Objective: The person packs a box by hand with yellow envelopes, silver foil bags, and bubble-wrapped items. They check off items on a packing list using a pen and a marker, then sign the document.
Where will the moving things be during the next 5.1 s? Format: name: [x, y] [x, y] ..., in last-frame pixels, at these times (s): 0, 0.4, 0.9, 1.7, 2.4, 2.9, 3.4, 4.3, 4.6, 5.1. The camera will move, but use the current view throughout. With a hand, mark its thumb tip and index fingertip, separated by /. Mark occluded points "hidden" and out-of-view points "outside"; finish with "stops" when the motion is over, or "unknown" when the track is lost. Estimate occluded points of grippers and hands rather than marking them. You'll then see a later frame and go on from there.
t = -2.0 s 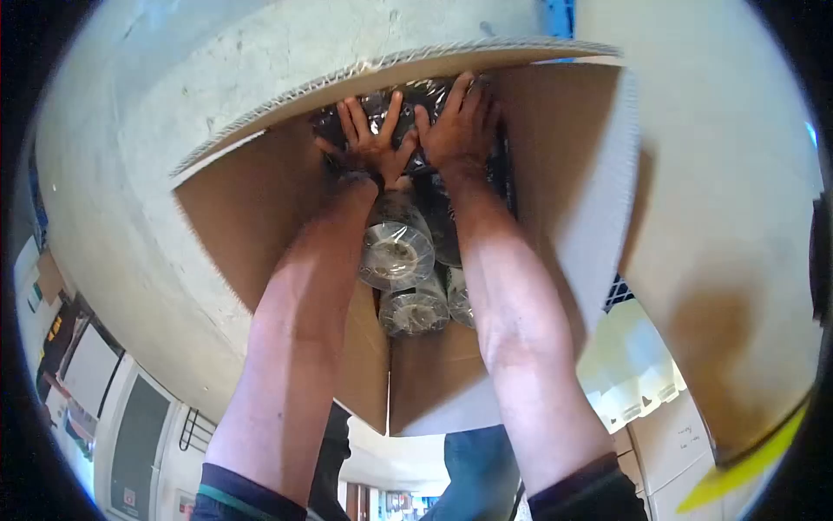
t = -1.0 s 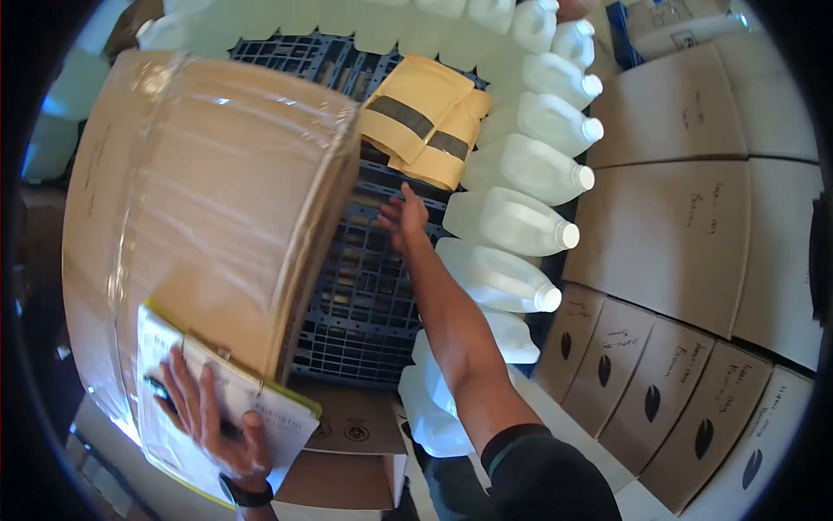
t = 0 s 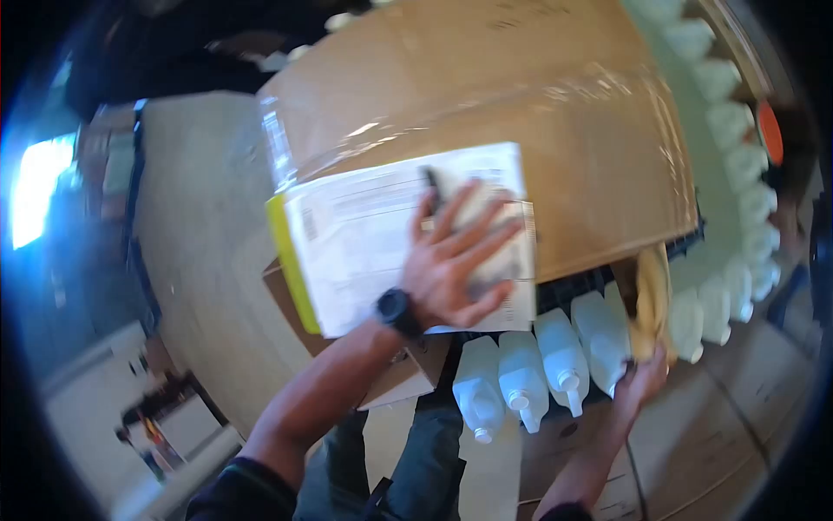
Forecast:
yellow kraft pouch with dark window: [647, 297] [492, 446] [293, 396] [282, 376] [275, 338] [344, 260] [316, 265] [297, 247] stops
yellow kraft pouch with dark window: [655, 319] [557, 481] [342, 423] [363, 254] [308, 268] hidden hidden hidden hidden hidden
yellow-green clipboard with packing list: [404, 241] [364, 257] stops
white permanent marker: [445, 195] [435, 261] stops
black pen: [431, 190] [442, 228] stops
left hand: [509, 282]/[516, 223] [412, 419]/[407, 388] [305, 404]/[323, 400] [283, 397]/[290, 395] [280, 375]/[274, 360] [263, 302]/[260, 292] [221, 401]/[233, 417] [179, 392]/[187, 394] [157, 407]/[170, 408] [159, 425]/[174, 434]
right hand: [657, 344]/[655, 335] [538, 501]/[527, 510] [334, 456]/[351, 468] [381, 268]/[383, 247] [313, 297]/[324, 287] [354, 294]/[362, 286] [350, 275]/[362, 262] [366, 362]/[357, 349] [341, 382]/[338, 372] [380, 393]/[376, 382]

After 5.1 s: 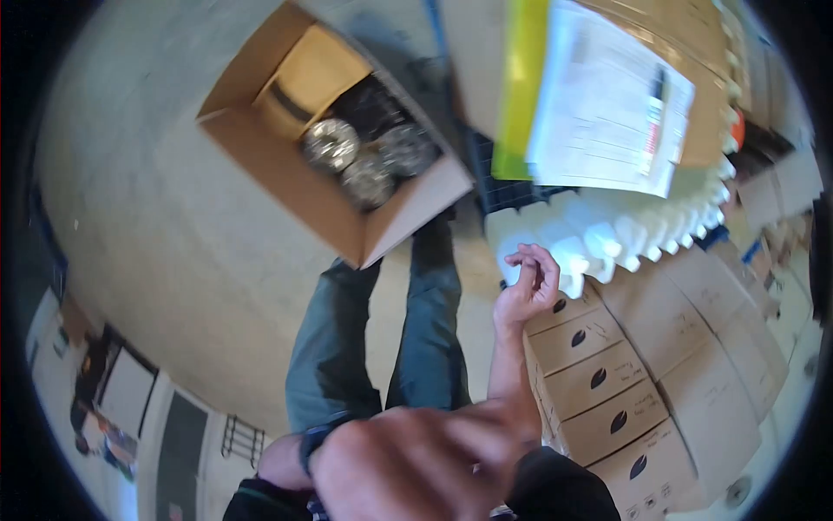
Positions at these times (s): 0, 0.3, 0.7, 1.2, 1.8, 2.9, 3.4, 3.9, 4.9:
yellow-green clipboard with packing list: [599, 98] [617, 113] [609, 118] [594, 132] [580, 107] [595, 25] [599, 33] [608, 49] [603, 47]
white permanent marker: [651, 130] [651, 130] [648, 123] [664, 109] [672, 121] [673, 1] outside outside outside
black pen: [662, 111] [662, 111] [649, 106] [680, 74] [655, 59] [725, 137] hidden hidden hidden
left hand: outside [626, 145]/[642, 99] [599, 79]/[610, 19] [526, 122]/[496, 112] [562, 140]/[547, 159] outside outside outside outside
right hand: [532, 260]/[534, 247] [659, 180]/[674, 174] [646, 143]/[660, 139] [668, 137]/[672, 125] [699, 97]/[693, 99] [723, 138]/[707, 129] unknown

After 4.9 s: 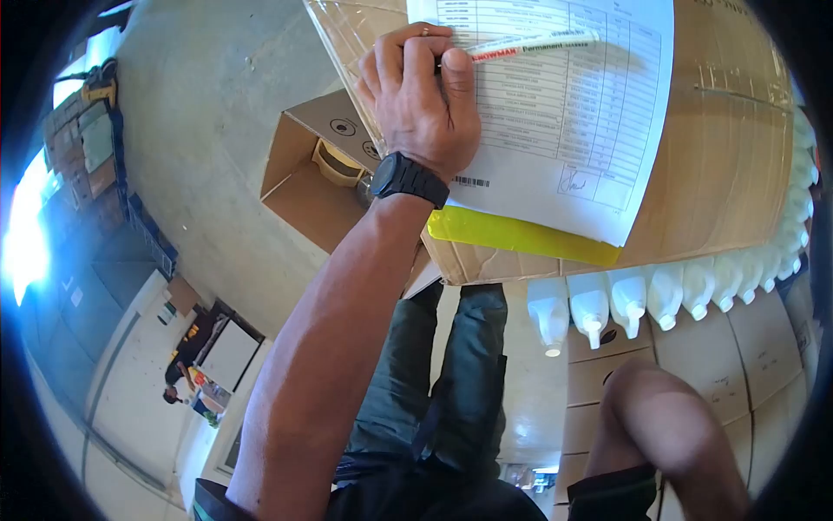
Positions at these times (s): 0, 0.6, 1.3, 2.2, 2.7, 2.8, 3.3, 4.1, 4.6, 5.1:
yellow-green clipboard with packing list: [553, 111] [549, 104] [548, 85] [552, 89] [575, 78] [576, 54] [552, 72] [547, 54] [550, 53] [558, 62]
white permanent marker: [527, 47] [535, 44] [539, 39] outside outside outside outside outside outside outside
black pen: hidden hidden hidden [608, 235] hidden hidden [571, 135] [762, 180] [686, 179] [661, 192]
left hand: [467, 48]/[454, 46] [454, 51]/[445, 52] [450, 48]/[443, 47] [366, 39]/[391, 9] [439, 25]/outside [450, 22]/outside [441, 18]/[405, 20] [423, 7]/[402, 4] [442, 22]/[405, 9] [443, 21]/[409, 8]

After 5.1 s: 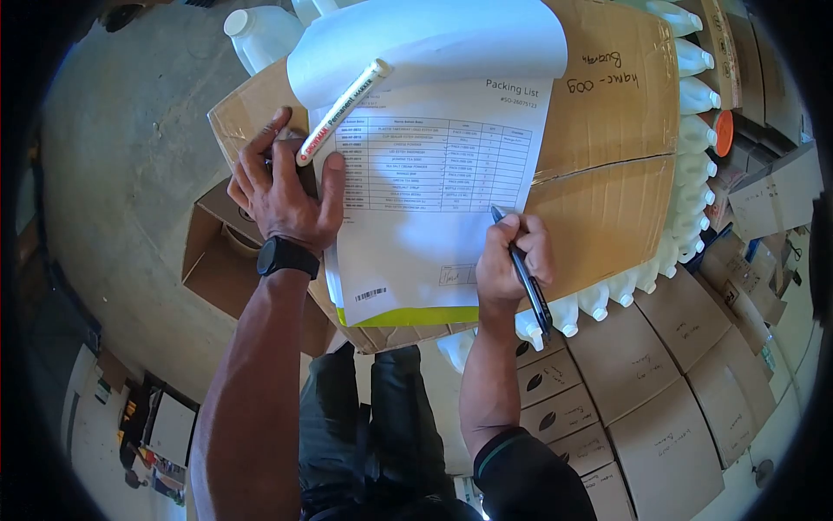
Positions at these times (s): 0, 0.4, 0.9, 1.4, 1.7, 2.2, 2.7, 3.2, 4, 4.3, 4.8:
yellow-green clipboard with packing list: [432, 182] [426, 184] [428, 181] [428, 177] [431, 179] [423, 193] [425, 200] [476, 263] [524, 355] [541, 336] [549, 357]
white permanent marker: [341, 112] [340, 110] [339, 109] [343, 110] [344, 111] [256, 128] [253, 188] [406, 197] [480, 358] [408, 288] [450, 359]
black pen: [522, 271] [535, 276] [550, 276] [549, 271] [561, 252] [620, 217] [529, 337] [483, 375] hidden hidden [527, 394]
large taped cardboard box marked CY-67: [462, 176] [462, 176] [462, 176] [462, 176] [462, 176] [462, 176] [462, 176] [462, 176] [462, 176] [504, 207] [515, 251]
left hand: [336, 157]/[307, 139] [338, 156]/[305, 135] [337, 156]/[303, 132] [336, 157]/[306, 139] [334, 158]/[302, 138] [291, 174]/[283, 140] [339, 230]/[312, 181] [355, 226]/[295, 193] [488, 368]/[475, 344] [419, 307]/[394, 279] [460, 381]/[422, 363]
right hand: [508, 214]/[511, 243] [532, 226]/[529, 252] [551, 232]/[545, 255] [548, 228]/[546, 246] [560, 209]/[560, 203] [637, 171]/[617, 121] [521, 310]/[514, 302] [518, 331]/[532, 339] [507, 383]/[512, 390] [513, 364]/[514, 371] [534, 392]/[532, 394]

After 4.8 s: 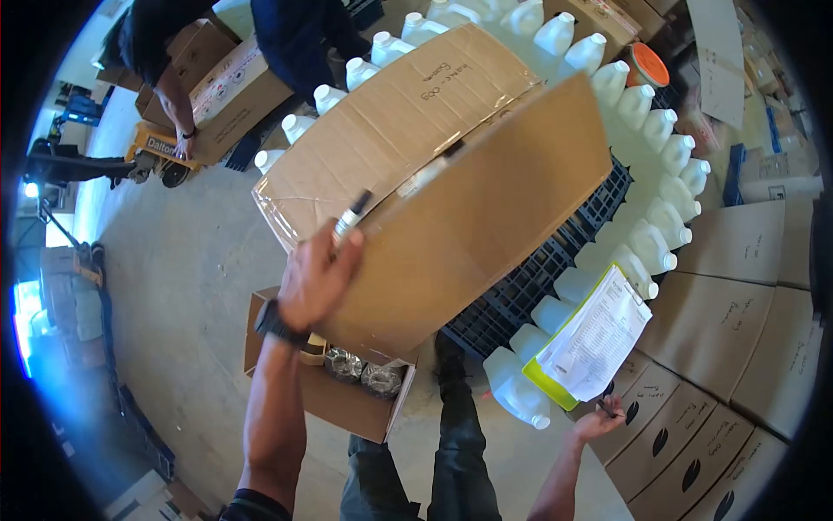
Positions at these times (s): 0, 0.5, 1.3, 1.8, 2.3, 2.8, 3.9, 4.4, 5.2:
white permanent marker: [349, 218] [490, 324] [286, 278] [261, 171] [267, 176] [265, 234] [279, 212] [235, 214] [264, 256]
black pen: [607, 409] [544, 350] [491, 288] [480, 280] [501, 281] [521, 303] [513, 313] [474, 288] [491, 281]
large taped cardboard box marked CY-67: [429, 195] [452, 231] [415, 228] [405, 217] [409, 218] [410, 246] [440, 242] [410, 215] [432, 223]
left hand: [365, 239]/[345, 244] [481, 330]/[471, 308] [278, 288]/[280, 271] [260, 175]/[240, 146] [271, 180]/[263, 167] [265, 249]/[255, 231] [279, 213]/[284, 236] [235, 209]/[256, 223] [294, 296]/[294, 293]
right hand: [613, 402]/[613, 406] [556, 329]/[567, 313] [484, 274]/[500, 261] [488, 265]/[505, 263] [492, 275]/[511, 273] [512, 297]/[526, 295] [508, 305]/[526, 307] [478, 285]/[499, 279] [496, 283]/[509, 281]

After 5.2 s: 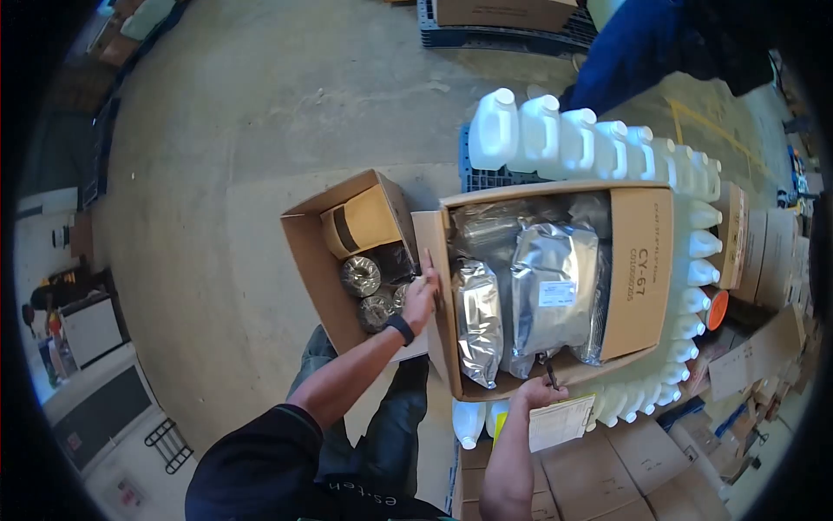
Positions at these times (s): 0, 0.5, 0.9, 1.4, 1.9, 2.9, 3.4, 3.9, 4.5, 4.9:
white permanent marker: [460, 235] [446, 258] [450, 235] [451, 267] [445, 266] [390, 229] [413, 249] [438, 271] [451, 273] [449, 276]
black pen: [551, 374] [551, 374] [524, 378] [526, 381] [583, 363] [659, 313] [657, 321] [655, 328] [521, 409] [497, 384]
large taped cardboard box marked CY-67: [547, 289] [540, 289] [547, 303] [549, 291] [574, 299] [568, 311] [564, 314] [553, 295] [550, 286] [536, 287]
left hand: [436, 272]/[423, 253] [452, 270]/[430, 222] [459, 249]/[445, 203] [462, 265]/[439, 240] [459, 267]/[442, 242] [416, 238]/[388, 226] [402, 242]/[401, 239] [455, 267]/[435, 244] [458, 276]/[440, 246] [457, 274]/[439, 243]
right hand: [552, 377]/[560, 384] [542, 380]/[558, 387] [519, 383]/[536, 394] [532, 382]/[539, 391] [602, 344]/[613, 350] [667, 320]/[657, 326] [646, 319]/[648, 317] [659, 322]/[660, 328] [531, 398]/[540, 390] [506, 370]/[516, 371]

